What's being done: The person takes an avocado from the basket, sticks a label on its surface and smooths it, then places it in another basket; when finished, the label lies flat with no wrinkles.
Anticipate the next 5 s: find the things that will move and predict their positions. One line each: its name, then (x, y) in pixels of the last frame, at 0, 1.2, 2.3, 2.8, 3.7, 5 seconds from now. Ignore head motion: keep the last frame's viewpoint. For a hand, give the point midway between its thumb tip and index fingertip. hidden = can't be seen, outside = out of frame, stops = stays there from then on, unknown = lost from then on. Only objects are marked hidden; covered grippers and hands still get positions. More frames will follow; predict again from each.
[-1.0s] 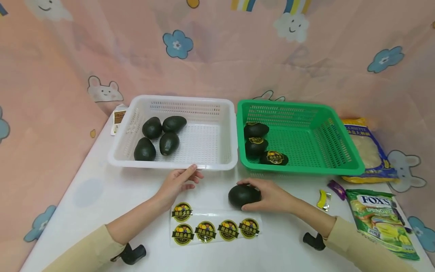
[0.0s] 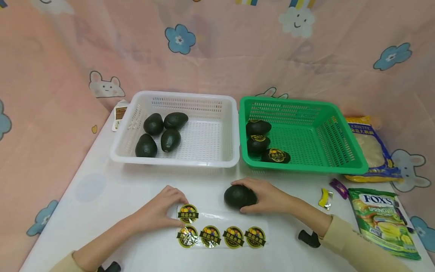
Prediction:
dark green avocado: (240, 196) (243, 191) (239, 190) (238, 192) (278, 140) (300, 158)
round black and gold sticker: (188, 214) (197, 216) (238, 190) (235, 190) (278, 136) (302, 151)
round black and gold sticker: (255, 237) (265, 240) stops
round black and gold sticker: (233, 236) (243, 236) (240, 241) stops
round black and gold sticker: (210, 236) (219, 233) (217, 240) stops
left hand: (188, 216) (200, 219) (231, 191) (240, 194) (283, 141) (201, 169)
right hand: (237, 197) (210, 214) (251, 192) (245, 190) (269, 170) (169, 120)

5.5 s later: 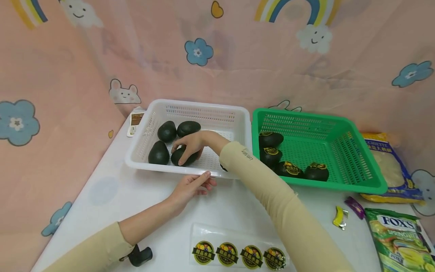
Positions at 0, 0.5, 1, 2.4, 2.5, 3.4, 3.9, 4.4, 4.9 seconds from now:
dark green avocado: (184, 156) (205, 147) (245, 201) (248, 201) (248, 201) (248, 201) (248, 201) (249, 202) (253, 204)
white sticker backing sheet: (239, 249) (239, 249) (239, 249) (214, 229) (212, 228) (203, 239) stops
round black and gold sticker: (275, 258) (275, 258) (275, 258) (249, 223) (248, 221) (250, 204) (248, 204) (248, 202) (252, 203)
round black and gold sticker: (251, 256) (251, 256) (251, 256) (224, 227) (223, 225) (212, 244) stops
round black and gold sticker: (227, 254) (227, 254) (227, 254) (201, 231) (199, 229) (189, 239) stops
left hand: (213, 179) (214, 178) (214, 178) (206, 228) (204, 227) (241, 207) (236, 208) (249, 205) (256, 207)
right hand: (175, 158) (198, 149) (238, 200) (251, 219) (251, 221) (256, 204) (258, 205) (253, 206) (271, 187)

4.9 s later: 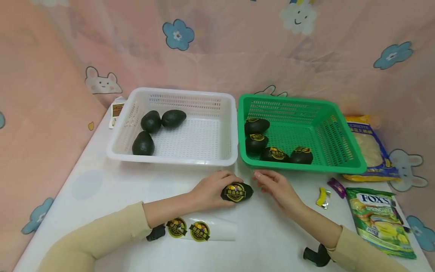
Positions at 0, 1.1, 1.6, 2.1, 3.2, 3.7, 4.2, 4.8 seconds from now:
dark green avocado: (237, 192) (289, 127) stops
dark green avocado: (173, 119) (173, 119) (173, 119) (173, 119) (171, 130) (211, 138) (240, 200) (239, 193)
round black and gold sticker: (235, 192) hidden (290, 124) stops
round black and gold sticker: (177, 227) (177, 227) (177, 227) (177, 227) (177, 227) (177, 227) (177, 227) (184, 221)
left hand: (242, 195) (277, 151) (205, 174) (192, 169) (191, 169) (192, 169) (194, 171) (200, 225)
right hand: (256, 175) (264, 171) (231, 173) (163, 102) (166, 130) (208, 139) (236, 201) (235, 195)

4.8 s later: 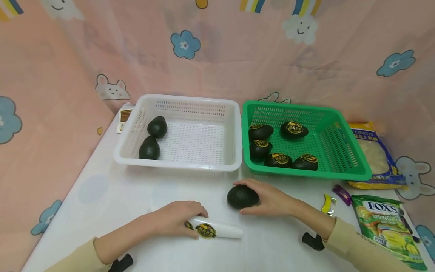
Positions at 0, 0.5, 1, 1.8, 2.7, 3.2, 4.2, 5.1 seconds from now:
dark green avocado: (243, 197) (242, 193) (242, 190) (242, 190) (242, 190) (245, 194) (309, 134) (309, 134)
round black and gold sticker: (206, 230) (212, 222) (218, 223) (241, 194) (242, 192) (243, 195) hidden (317, 132)
left hand: (204, 230) (210, 226) (213, 231) (234, 194) (244, 192) (250, 198) (276, 174) (198, 171)
right hand: (239, 199) (236, 197) (228, 220) (249, 191) (247, 191) (261, 181) (268, 178) (161, 118)

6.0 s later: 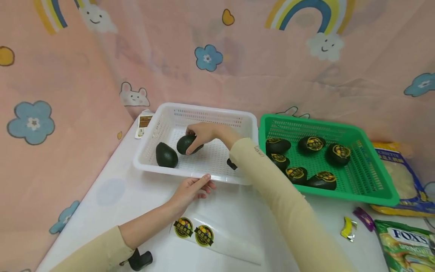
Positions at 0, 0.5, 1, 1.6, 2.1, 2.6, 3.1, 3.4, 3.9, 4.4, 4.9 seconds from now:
dark green avocado: (190, 144) (248, 172) (259, 216) (258, 212) (262, 209) stops
white sticker backing sheet: (216, 239) (216, 239) (216, 239) (218, 237) (230, 245) (236, 244) (238, 242) (240, 250) stops
round black and gold sticker: (203, 235) (203, 235) (203, 235) (206, 233) (219, 240) (232, 242) (238, 233) (251, 226) (258, 213) stops
left hand: (213, 182) (215, 181) (215, 179) (211, 228) (217, 239) (228, 240) (228, 238) (238, 228) (251, 211) (254, 212) (264, 213)
right hand: (187, 145) (242, 174) (254, 217) (254, 211) (239, 235) (239, 239) (248, 229) (259, 219) (270, 214) (271, 213) (277, 199)

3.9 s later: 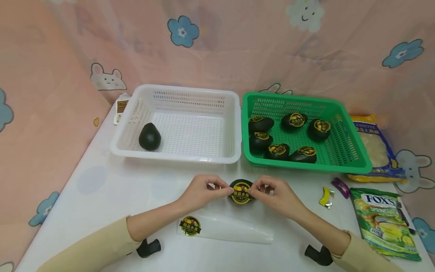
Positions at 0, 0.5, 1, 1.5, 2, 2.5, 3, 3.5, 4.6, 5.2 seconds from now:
dark green avocado: (242, 190) (243, 189) (243, 191) (271, 173) (281, 135) (297, 139) stops
dark green avocado: (150, 137) (150, 137) (150, 137) (150, 137) (150, 137) (150, 137) (150, 137) (150, 137) (181, 136) (235, 198)
round black and gold sticker: (241, 193) (242, 190) (241, 191) (268, 172) hidden hidden hidden hidden hidden hidden
left hand: (233, 192) (237, 192) (246, 193) (274, 175) (284, 138) (222, 178) (199, 166) stops
right hand: (251, 193) (253, 192) (258, 178) (274, 169) (271, 170) (240, 166) (169, 112) (151, 131) (183, 139) (235, 199)

